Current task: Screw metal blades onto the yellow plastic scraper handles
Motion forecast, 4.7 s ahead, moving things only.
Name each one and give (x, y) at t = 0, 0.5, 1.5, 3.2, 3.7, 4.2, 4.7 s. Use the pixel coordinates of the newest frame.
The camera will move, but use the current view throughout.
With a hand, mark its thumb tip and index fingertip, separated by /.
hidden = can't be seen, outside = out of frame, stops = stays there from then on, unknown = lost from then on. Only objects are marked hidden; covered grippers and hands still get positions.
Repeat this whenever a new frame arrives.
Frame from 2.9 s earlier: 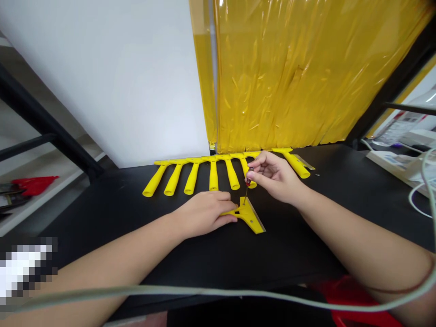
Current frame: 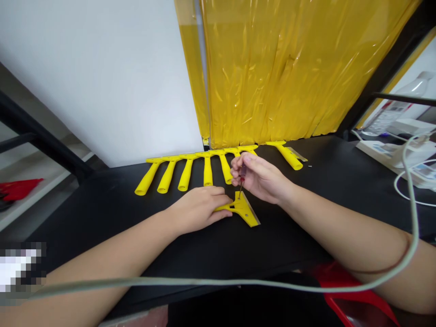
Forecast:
small dark red screwdriver: (243, 174) (241, 173) (251, 182) (249, 197) (250, 197) (247, 193) (256, 192)
metal blade with yellow clamp plate: (253, 211) (253, 211) (254, 214) hidden (254, 217) (256, 219) (256, 221)
right hand: (241, 156)/(244, 166) (241, 155)/(239, 169) (253, 159)/(253, 178) (254, 197)/(253, 194) (252, 196)/(254, 191) (249, 182)/(242, 201) (248, 174)/(248, 201)

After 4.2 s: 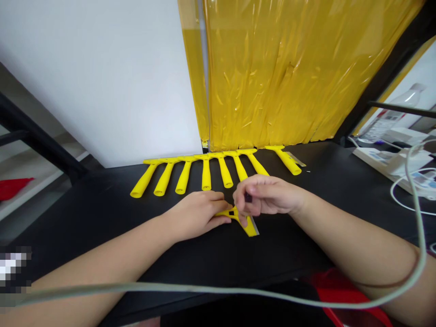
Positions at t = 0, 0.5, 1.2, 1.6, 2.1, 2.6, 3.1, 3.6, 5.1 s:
yellow plastic scraper handle: (234, 214) (235, 214) (234, 216) (234, 216) (233, 215) (232, 215) (237, 214) (237, 212) (237, 204)
small dark red screwdriver: (248, 199) (257, 198) (250, 202) (247, 199) (255, 197) (255, 198) (263, 171) (259, 175) (249, 176)
left hand: (231, 221)/(230, 216) (231, 221)/(231, 214) (231, 221)/(229, 213) (230, 221)/(229, 212) (231, 221)/(229, 212) (230, 221)/(230, 213) (231, 221)/(232, 209) (231, 219)/(231, 208) (231, 213)/(231, 201)
right hand: (251, 188)/(243, 206) (249, 179)/(249, 206) (249, 182)/(252, 197) (247, 184)/(246, 194) (251, 182)/(258, 206) (251, 182)/(255, 212) (267, 141)/(262, 173) (258, 160)/(258, 173) (242, 192)/(247, 189)

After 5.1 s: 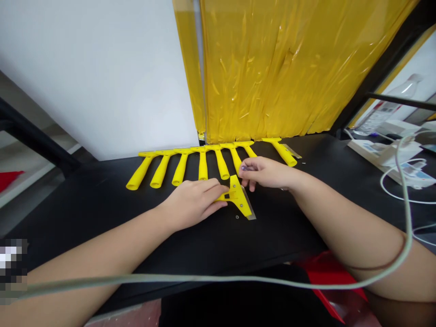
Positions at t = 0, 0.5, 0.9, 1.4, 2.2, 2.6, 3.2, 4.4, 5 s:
yellow plastic scraper handle: (232, 195) (232, 195) (229, 190) (222, 182) (217, 177) (217, 179) (220, 179) (208, 172) (208, 173)
small dark red screwdriver: (245, 168) (242, 173) (250, 173) (248, 208) (241, 210) (246, 187) (240, 176) (247, 185) (247, 186)
left hand: (226, 204)/(227, 192) (226, 201)/(227, 191) (223, 198)/(223, 189) (218, 190)/(215, 182) (213, 185)/(208, 180) (213, 186)/(207, 182) (216, 188)/(209, 185) (207, 180)/(200, 179) (206, 182)/(198, 181)
right hand: (238, 183)/(243, 180) (233, 191)/(233, 176) (241, 190)/(239, 177) (252, 230)/(249, 221) (240, 218)/(242, 220) (241, 199)/(244, 197) (229, 194)/(233, 177) (239, 197)/(240, 196) (239, 198)/(242, 197)

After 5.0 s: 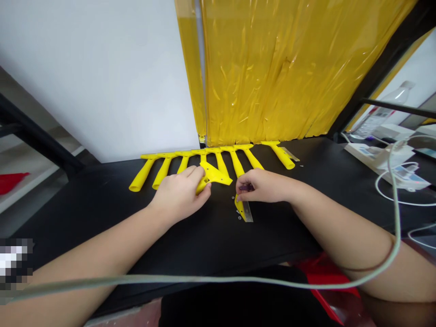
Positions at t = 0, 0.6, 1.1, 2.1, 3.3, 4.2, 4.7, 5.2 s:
yellow plastic scraper handle: (208, 175) (218, 208) (236, 207) (272, 187) (219, 194) (218, 200) stops
small dark red screwdriver: (246, 188) (263, 176) (317, 185) (325, 187) stops
metal blade with yellow clamp plate: (244, 210) (244, 210) (244, 210) (290, 182) (282, 176) (279, 167) (274, 160) (270, 155)
left hand: (207, 184)/(199, 183) (212, 211)/(215, 207) (229, 211)/(229, 206) (269, 192)/(260, 190) (216, 201)/(213, 197) (215, 206)/(213, 200) stops
right hand: (239, 200)/(241, 199) (253, 186)/(252, 183) (303, 187)/(298, 187) (293, 200)/(279, 196) (284, 193)/(267, 183) (273, 181)/(270, 183) unknown

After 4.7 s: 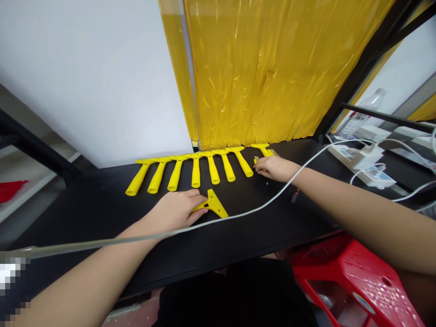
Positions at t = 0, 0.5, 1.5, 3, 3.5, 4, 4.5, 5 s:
yellow plastic scraper handle: (209, 203) (210, 203) (210, 201) (193, 198) (203, 163) (245, 153) stops
left hand: (206, 208)/(206, 203) (205, 210)/(206, 204) (206, 210)/(207, 205) (208, 186)/(198, 192) (207, 190)/(200, 179) (210, 202)/(209, 200) (209, 205)/(210, 207) (207, 207)/(209, 209)

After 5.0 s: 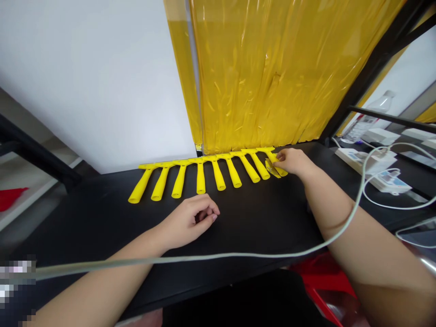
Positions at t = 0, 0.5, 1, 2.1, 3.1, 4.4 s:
yellow plastic scraper handle: (141, 184) (141, 184) (141, 184) (128, 190) stops
left hand: (214, 216)/(217, 218) (214, 217)/(217, 219) (194, 192)/(192, 180) (184, 187)/(175, 173) (200, 191)/(206, 180) (217, 192)/(222, 179)
right hand: (274, 162)/(277, 159) (273, 161)/(273, 157) (246, 174)/(248, 167) (240, 177)/(238, 168) (235, 184)/(220, 181) (227, 187)/(223, 179)

